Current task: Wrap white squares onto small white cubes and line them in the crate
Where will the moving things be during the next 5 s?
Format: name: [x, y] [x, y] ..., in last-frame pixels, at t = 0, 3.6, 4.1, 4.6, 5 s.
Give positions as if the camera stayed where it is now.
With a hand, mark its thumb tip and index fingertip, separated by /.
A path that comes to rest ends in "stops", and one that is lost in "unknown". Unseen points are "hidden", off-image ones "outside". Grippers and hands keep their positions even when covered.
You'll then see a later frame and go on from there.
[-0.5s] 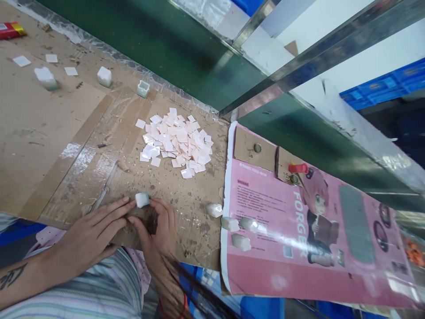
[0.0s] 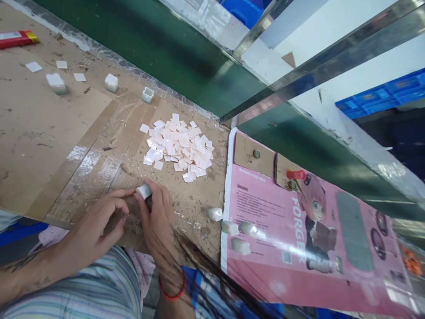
small white cube with greenish base: [144, 191] [129, 224] [133, 231] [149, 234] [254, 222]
right hand: [138, 197]/[143, 182] [136, 229]/[121, 219] [142, 234]/[122, 235] [141, 245]/[149, 221] [245, 215]/[247, 212]

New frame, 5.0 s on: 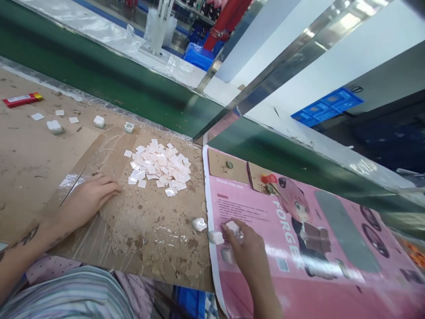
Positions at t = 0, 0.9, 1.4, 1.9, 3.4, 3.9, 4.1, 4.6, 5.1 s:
small white cube with greenish base: [233, 229] [237, 247] stops
left hand: [119, 191]/[122, 192] [111, 209]/[126, 215] [118, 196]/[127, 199] [104, 204]/[114, 206] [98, 205]/[112, 207] [96, 209]/[114, 212] [94, 210]/[114, 213] [95, 212]/[115, 212] [97, 208]/[113, 211]
right hand: [225, 224]/[229, 221] [150, 214]/[132, 202] [151, 199]/[137, 193] [146, 206]/[139, 197] [130, 203]/[123, 205] [139, 140]/[136, 145] [128, 127]/[132, 128] [128, 130]/[133, 130] [115, 152]/[108, 151]

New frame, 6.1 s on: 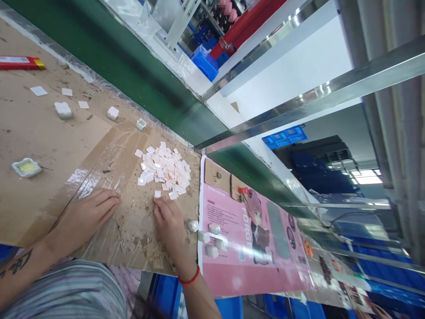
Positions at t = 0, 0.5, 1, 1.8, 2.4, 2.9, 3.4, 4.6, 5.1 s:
small white cube with yellow inside: [27, 167] [27, 167] [27, 167] [27, 167] [27, 167] [27, 167] hidden [119, 209] [117, 208]
right hand: [159, 205]/[150, 200] [151, 209]/[143, 195] [142, 219]/[131, 205] [162, 178]/[156, 175] [143, 121]/[139, 119] [149, 123]/[142, 120] [146, 227]/[135, 211] [141, 218]/[136, 223] [150, 218]/[139, 227]

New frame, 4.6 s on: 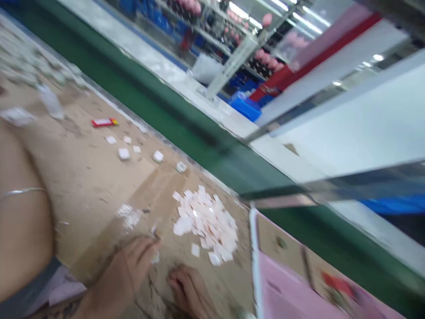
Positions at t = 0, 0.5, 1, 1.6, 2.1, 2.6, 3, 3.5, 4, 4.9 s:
small white cube with yellow inside: [155, 257] [152, 254] [153, 252] [157, 263] [169, 289] stops
thin white square: [195, 250] [195, 250] [195, 250] [195, 250] [188, 280] outside outside outside [168, 297] [166, 286]
left hand: [145, 254]/[166, 242] [140, 254]/[163, 241] [149, 256]/[164, 239] [152, 266]/[162, 249] [166, 303]/[170, 271] outside outside [164, 304]/[169, 275] [157, 291]/[169, 280] [144, 299]/[165, 295]
right hand: [175, 277]/[167, 280] [184, 280]/[171, 287] [181, 162]/[184, 162] [197, 200]/[196, 202] [202, 269]/[192, 257] outside outside outside outside/[168, 301] outside/[171, 295]

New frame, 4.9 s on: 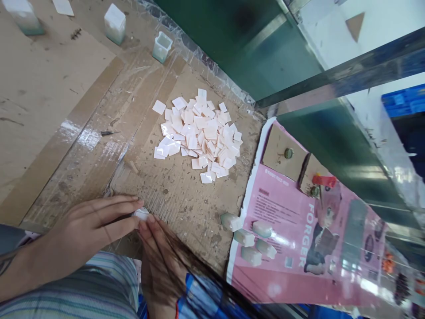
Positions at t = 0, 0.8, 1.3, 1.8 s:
right hand: [148, 246]/[142, 224] [137, 249]/[130, 229] [141, 259]/[130, 228] [144, 229]/[139, 217]

